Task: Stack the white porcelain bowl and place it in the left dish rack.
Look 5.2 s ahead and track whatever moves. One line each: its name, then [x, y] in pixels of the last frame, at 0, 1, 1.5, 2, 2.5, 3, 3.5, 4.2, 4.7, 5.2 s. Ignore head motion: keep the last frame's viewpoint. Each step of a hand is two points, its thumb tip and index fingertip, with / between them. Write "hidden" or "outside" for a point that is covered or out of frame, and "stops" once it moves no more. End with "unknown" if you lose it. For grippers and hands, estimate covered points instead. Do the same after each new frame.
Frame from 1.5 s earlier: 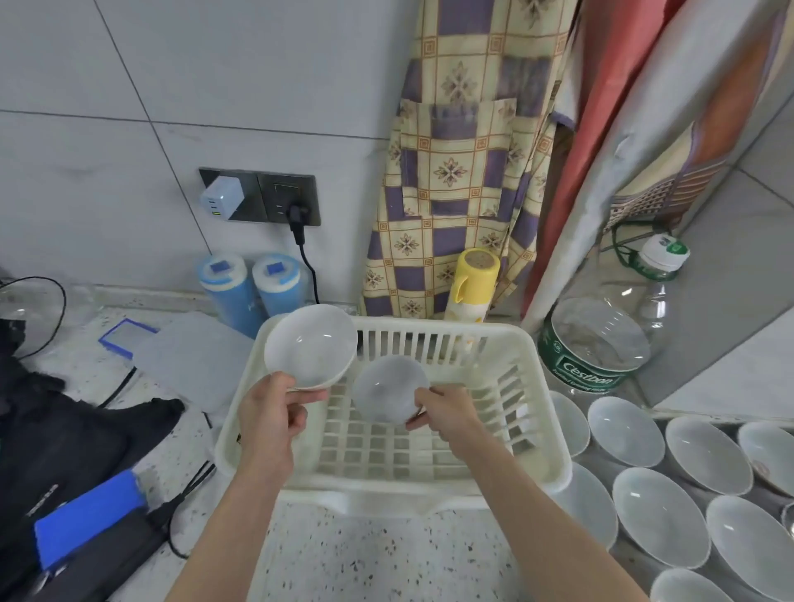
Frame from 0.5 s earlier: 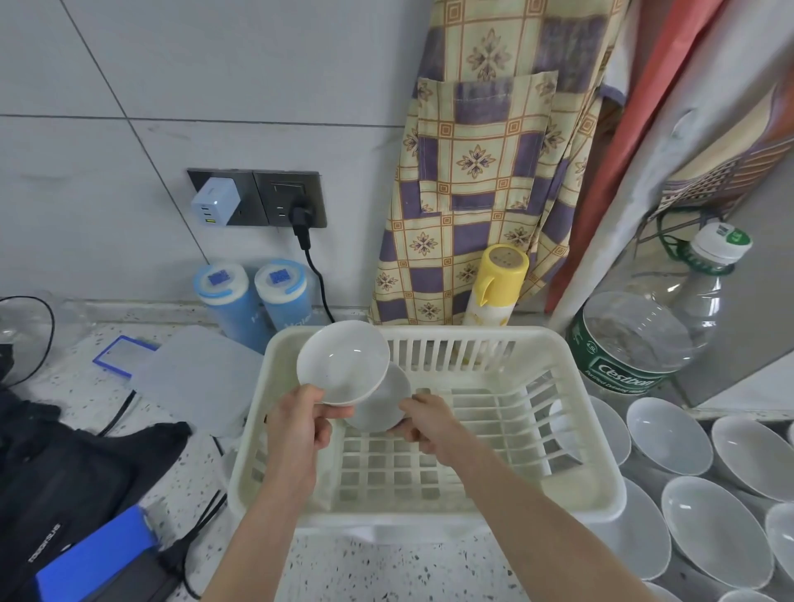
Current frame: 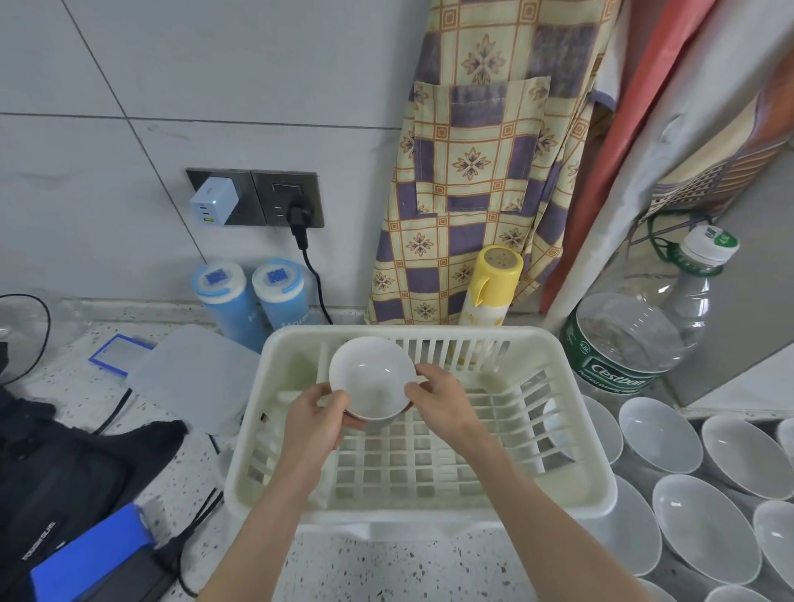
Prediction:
white porcelain bowl: [372, 377] [372, 393] [371, 392] [370, 390] [371, 397] stops
white bowl with red emblem: outside outside outside outside outside outside outside outside [494, 570] [323, 471]
white porcelain bowl: [739, 596] [739, 596] [739, 596] [739, 596] [739, 596] [739, 596] [739, 596] outside [682, 520] [455, 377]
left hand: [339, 399]/[344, 382] [354, 408]/[336, 377] [374, 425]/[329, 375] [372, 422]/[331, 376] [402, 441]/[394, 403] outside outside outside outside [281, 513]/[301, 500]
right hand: [410, 385]/[400, 376] [411, 394]/[399, 399] [398, 389]/[402, 376] [400, 386]/[400, 392] [522, 450]/[512, 427] outside outside outside outside [500, 412]/[481, 407]

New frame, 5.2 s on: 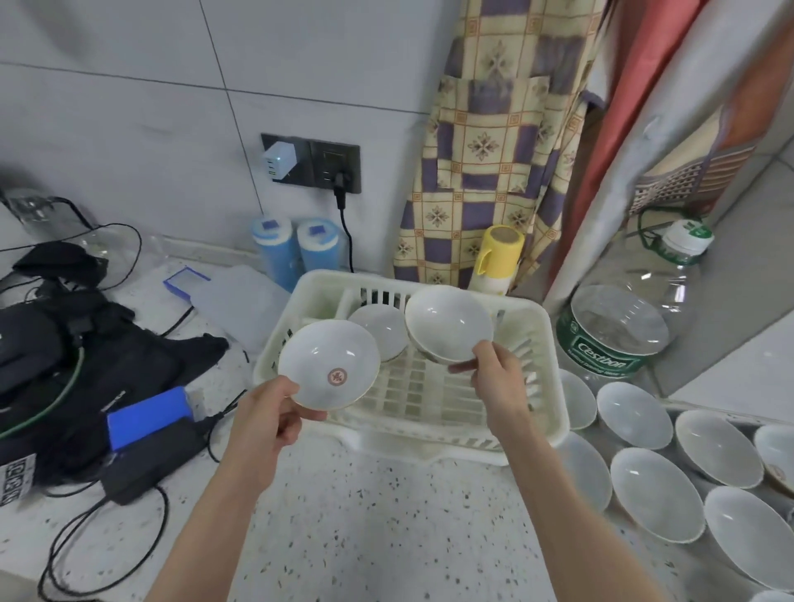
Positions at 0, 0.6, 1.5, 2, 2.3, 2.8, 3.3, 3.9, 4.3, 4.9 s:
white bowl with red emblem: [329, 364] [328, 287] [345, 295] [349, 298] [355, 303] [358, 307] [378, 321] [385, 318] [383, 325] [382, 326]
white porcelain bowl: [448, 324] [389, 321] [385, 333] [386, 334] [388, 336] [388, 338] hidden hidden hidden hidden
left hand: [293, 385]/[309, 382] [305, 308]/[321, 305] [322, 315]/[337, 312] [324, 317]/[340, 312] [329, 319]/[344, 321] [331, 322]/[345, 320] [349, 324]/[356, 323] [357, 325]/[351, 308] [361, 335]/[356, 316] [359, 336]/[349, 304]
right hand: [476, 347]/[462, 342] [413, 331]/[402, 338] [410, 339]/[404, 352] [398, 339]/[401, 351] [399, 349]/[395, 356] [402, 332]/[400, 354] [413, 330]/[407, 338] [418, 329]/[413, 336] [419, 332]/[416, 341] [411, 329]/[409, 349]

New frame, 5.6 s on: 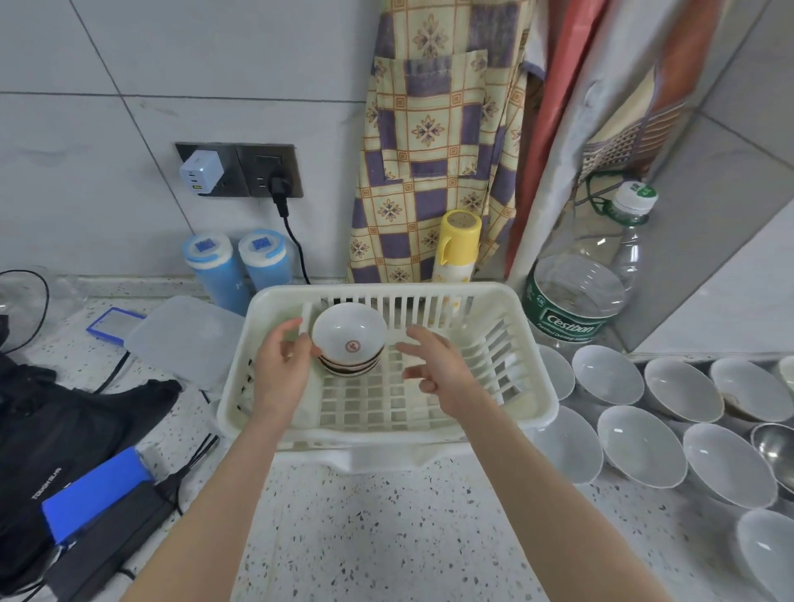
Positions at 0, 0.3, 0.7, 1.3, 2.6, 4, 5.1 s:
white porcelain bowl: [569, 446] [569, 446] [569, 446] [563, 442] [458, 419] [325, 320] [379, 327]
white porcelain bowl: [641, 446] [641, 446] [641, 446] [638, 445] [596, 338] [423, 344] [429, 344]
left hand: [304, 334]/[303, 318] [355, 376]/[366, 359] [520, 457]/[533, 469] [553, 470]/[540, 462] [423, 457]/[427, 433] [314, 355]/[322, 346] [353, 351]/[364, 339]
right hand: [408, 326]/[406, 333] [510, 367]/[493, 360] [639, 453]/[613, 456] [657, 480]/[642, 482] [619, 395]/[629, 410] [454, 361]/[445, 359] [453, 313]/[439, 325]

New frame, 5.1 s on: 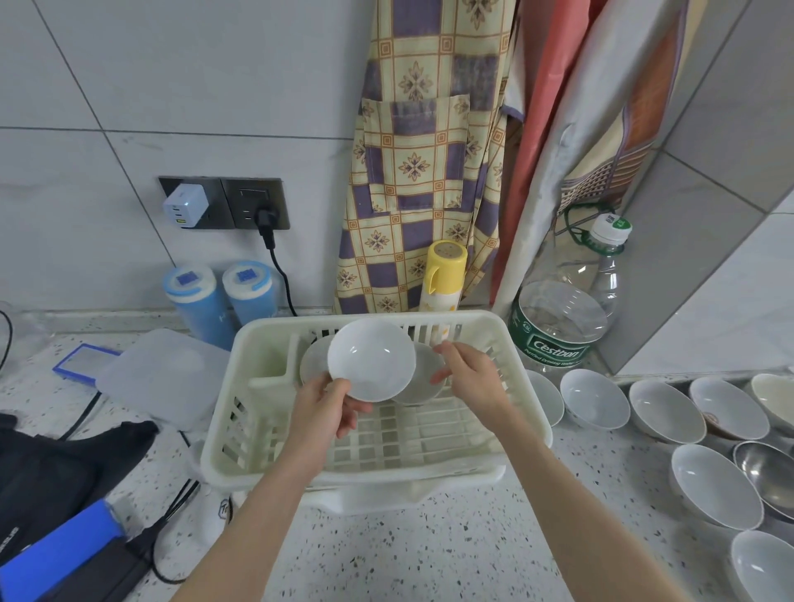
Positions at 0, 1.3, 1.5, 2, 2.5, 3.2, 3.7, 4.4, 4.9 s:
white porcelain bowl: [371, 360] [413, 368] stops
white porcelain bowl: [545, 398] [545, 398] [545, 398] [545, 398] [545, 398] [545, 398] [540, 397] [600, 451] [614, 434]
white porcelain bowl: [594, 398] [594, 398] [594, 398] [594, 398] [594, 398] [594, 398] [590, 398] [643, 408] [699, 365]
left hand: [345, 386]/[355, 373] [393, 390]/[399, 399] [394, 393]/[399, 396] [403, 397]/[403, 392] [448, 423]/[457, 414] [589, 445]/[578, 442] [532, 421]/[523, 423] [564, 472]/[565, 467] [564, 461]/[575, 446]
right hand: [444, 344]/[431, 356] [450, 378]/[445, 364] [449, 380]/[445, 365] [450, 380]/[440, 374] [513, 380]/[502, 369] [640, 443]/[632, 442] [607, 424]/[599, 424] [665, 447]/[647, 440] [714, 417]/[699, 418]

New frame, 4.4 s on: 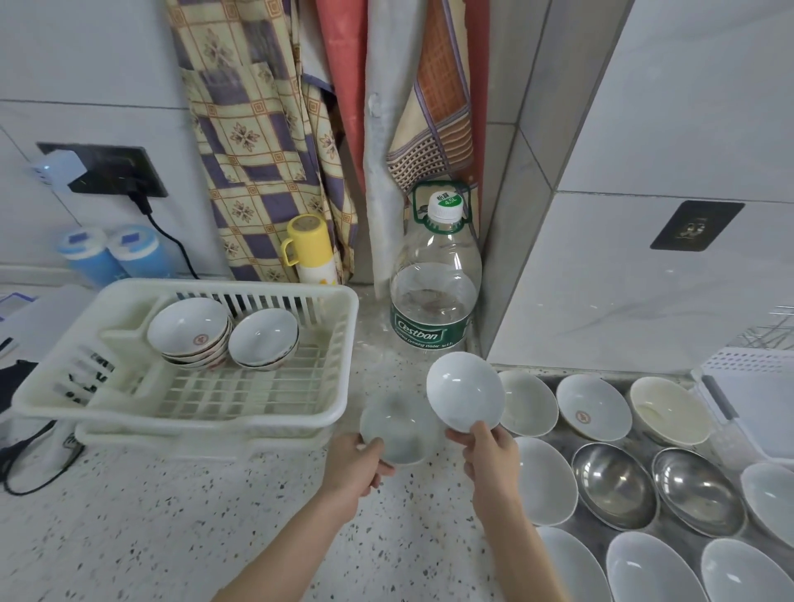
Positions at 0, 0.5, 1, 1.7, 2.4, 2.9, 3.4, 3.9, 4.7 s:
white porcelain bowl: [399, 427] [348, 403] [174, 357] [154, 307] [143, 304] [150, 306] [200, 311] [252, 322] [254, 325]
white porcelain bowl: [465, 392] [461, 346] [311, 331] [264, 316] [260, 331] [259, 334] [256, 335] hidden hidden
left hand: [374, 445]/[378, 441] [315, 425]/[336, 414] [162, 392]/[177, 381] [141, 343]/[161, 334] [136, 342]/[156, 332] [139, 343]/[159, 335] [174, 335]/[190, 324] [223, 326]/[226, 331] [236, 348]/[242, 351]
right hand: [473, 432]/[464, 424] [466, 399]/[455, 399] [331, 364]/[319, 368] [284, 338]/[274, 346] [279, 345]/[281, 347] [280, 347]/[293, 331] [277, 319]/[284, 316] [287, 338]/[285, 329] [284, 338]/[301, 333]

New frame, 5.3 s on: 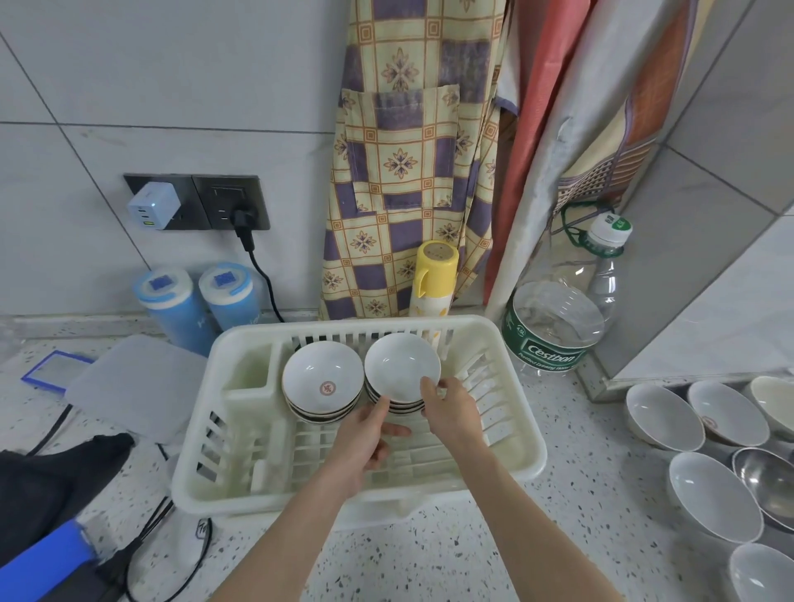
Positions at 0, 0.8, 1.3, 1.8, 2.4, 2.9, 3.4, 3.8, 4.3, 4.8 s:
white porcelain bowl: [762, 575] [762, 575] [762, 575] [775, 601] [672, 537] [606, 482] [415, 415] [253, 396] [276, 376] [278, 377]
white porcelain bowl: [715, 496] [715, 496] [715, 496] [715, 496] [716, 496] [709, 493] [623, 416] [424, 433] [372, 445] [371, 450]
left hand: [386, 392]/[393, 397] [465, 479]/[478, 477] [702, 584]/[679, 579] outside [659, 572]/[661, 555] [595, 525]/[598, 506] [389, 465]/[402, 456] [224, 445]/[237, 434] [247, 421]/[257, 405] [251, 420]/[256, 400]
right hand: [423, 377]/[432, 384] [559, 429]/[548, 415] outside/[782, 478] outside [760, 531]/[748, 548] [750, 536]/[728, 528] [665, 470]/[659, 467] [467, 453]/[450, 441] [413, 442]/[407, 460] [407, 455]/[406, 453]

